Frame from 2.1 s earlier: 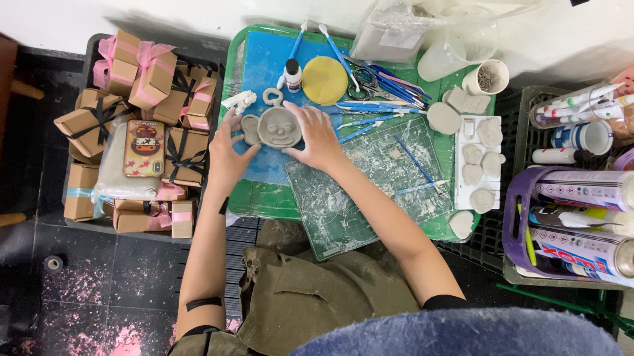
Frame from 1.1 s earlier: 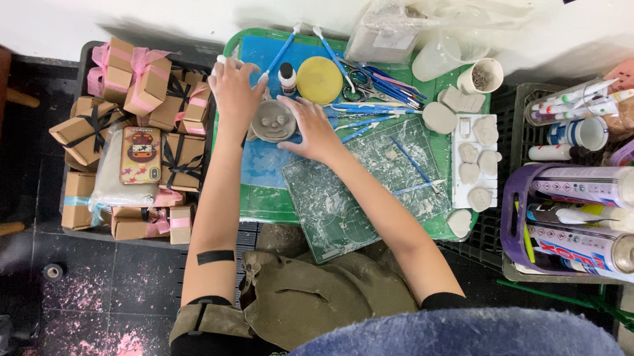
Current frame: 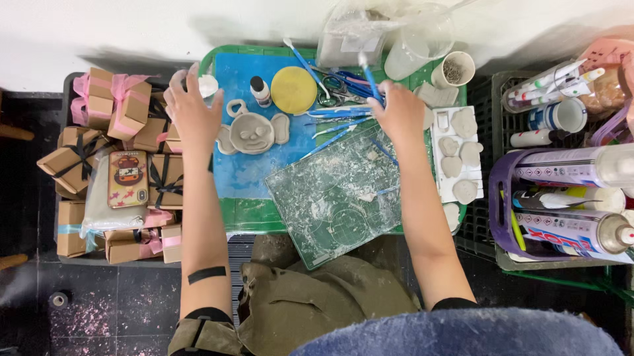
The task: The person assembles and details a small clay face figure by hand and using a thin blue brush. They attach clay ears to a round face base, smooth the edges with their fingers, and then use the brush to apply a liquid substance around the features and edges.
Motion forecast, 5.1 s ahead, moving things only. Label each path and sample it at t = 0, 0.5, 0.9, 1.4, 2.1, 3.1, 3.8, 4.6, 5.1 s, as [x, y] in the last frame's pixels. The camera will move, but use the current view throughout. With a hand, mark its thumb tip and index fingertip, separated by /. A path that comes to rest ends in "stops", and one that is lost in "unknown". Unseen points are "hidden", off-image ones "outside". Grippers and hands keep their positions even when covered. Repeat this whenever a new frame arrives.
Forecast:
crumpled white wad: [207, 86] [223, 77] [370, 116] [348, 115] stops
small white bottle with black cap: [261, 92] [261, 92] [261, 92] [262, 87] [259, 78] stops
left hand: [214, 88]/[194, 67] [221, 101]/[214, 92] [279, 127]/[274, 120] [239, 106]/[233, 100] [238, 109]/[244, 106] [239, 112]/[246, 110] [238, 117]/[249, 111] [250, 122]/[248, 115] [248, 120]/[248, 108]
right hand: [369, 99]/[380, 90] [332, 128]/[329, 105] [364, 119]/[365, 98] [256, 103]/[258, 76] [256, 94]/[260, 66] [259, 137]/[261, 119] [262, 142]/[260, 124] [278, 152]/[276, 129] [278, 163]/[273, 130]

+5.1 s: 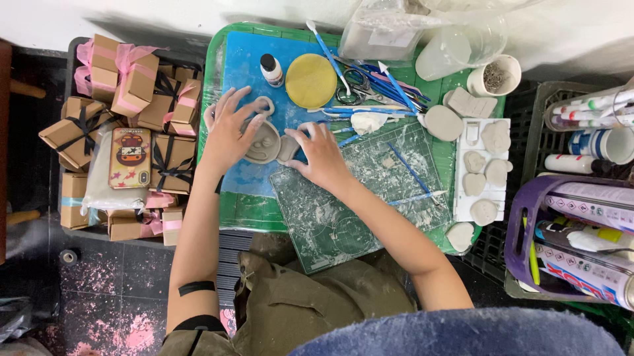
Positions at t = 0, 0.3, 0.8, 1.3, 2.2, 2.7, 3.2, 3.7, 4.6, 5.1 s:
light blue modeling tool with white tips: [416, 198] [416, 198] [416, 198] [390, 206] [362, 205] stops
left hand: [261, 120]/[263, 106] [260, 167]/[251, 147] [280, 190]/[270, 174] [281, 190]/[274, 176] [272, 169]/[261, 143] [274, 166]/[266, 160] [273, 166]/[265, 163] [274, 167]/[267, 160] [273, 165]/[266, 156] [275, 164]/[272, 156]
right hand: [289, 166]/[288, 131] [306, 172]/[307, 139] [427, 205]/[437, 189] [407, 205]/[408, 197] [294, 173]/[293, 135] [289, 165]/[290, 129] [289, 165]/[286, 126] [296, 162]/[288, 128] [322, 159]/[321, 130] [302, 151]/[301, 132]

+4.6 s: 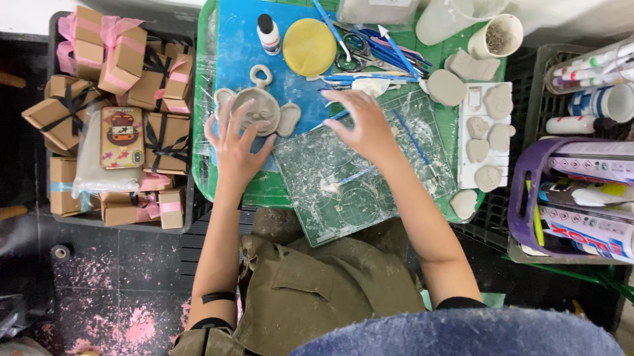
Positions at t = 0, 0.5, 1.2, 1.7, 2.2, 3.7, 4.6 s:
thin blue paintbrush: [414, 140] [414, 140] [414, 140] [412, 136] [479, 150] [540, 99] [420, 159]
left hand: [272, 137]/[265, 128] [275, 136]/[271, 127] [276, 137]/[273, 125] [289, 136]/[264, 125] [292, 143]/[280, 130] [326, 155]/[322, 141] [326, 154]/[322, 142]
right hand: [323, 127]/[321, 96] [302, 122]/[299, 102] [303, 123]/[300, 100] [414, 160]/[421, 146] [456, 157]/[453, 151] [538, 91]/[529, 86] [420, 156]/[416, 151]

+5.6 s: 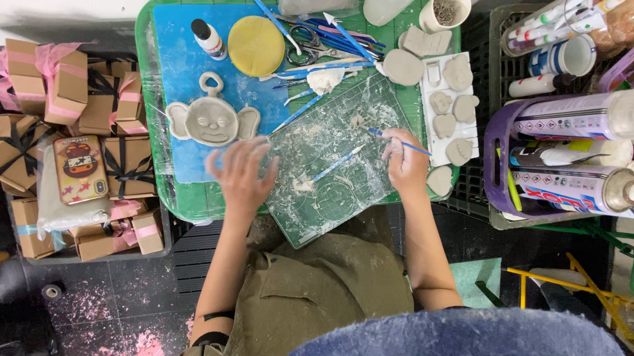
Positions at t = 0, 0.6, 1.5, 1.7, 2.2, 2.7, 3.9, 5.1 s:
thin blue paintbrush: [394, 139] [295, 140] [279, 146] [269, 151] [278, 146] [276, 151] [466, 49] [283, 127]
left hand: [276, 155]/[266, 144] [258, 140]/[217, 117] stops
right hand: [400, 138]/[389, 134] [280, 137]/[278, 129] [268, 140]/[264, 133] [260, 146]/[254, 138] [268, 141]/[262, 136] [265, 147]/[262, 145] [426, 38]/[433, 40] [275, 124]/[271, 125]

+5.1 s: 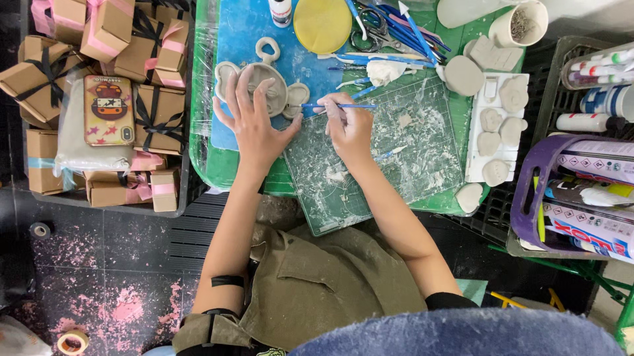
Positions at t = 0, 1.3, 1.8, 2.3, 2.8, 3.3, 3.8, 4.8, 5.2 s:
thin blue paintbrush: [333, 106] [332, 103] [333, 89] [313, 59] [337, 85] [329, 90] [318, 114] [332, 116] [336, 119]
right hand: [326, 101]/[320, 101] [330, 96]/[323, 99] [329, 82]/[321, 86] [306, 54]/[307, 62] [324, 82]/[322, 81] [319, 88]/[318, 88] [308, 108]/[310, 100] [322, 110]/[327, 105] [328, 120]/[328, 117]

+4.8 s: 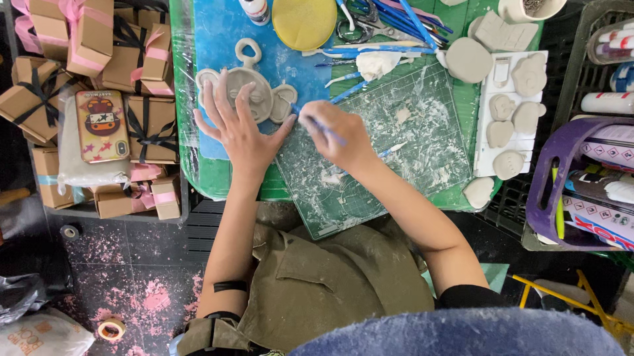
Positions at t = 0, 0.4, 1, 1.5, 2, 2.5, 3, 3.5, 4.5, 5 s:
thin blue paintbrush: [315, 123] [318, 127] [305, 126] [306, 142] [308, 152] [313, 117] outside outside [322, 128] [309, 132]
left hand: [294, 116]/[248, 86] [294, 122]/[247, 88] [294, 127]/[249, 94] [293, 130]/[248, 98] [290, 133]/[249, 98] [288, 132]/[249, 99] [285, 126]/[249, 99] [285, 124]/[250, 97] stops
right hand: [304, 117]/[309, 112] [309, 128]/[308, 125] [295, 124]/[295, 123] [298, 141]/[292, 136] [299, 148]/[293, 145] [303, 114]/[298, 118] outside outside [308, 117]/[301, 120] [306, 121]/[297, 122]

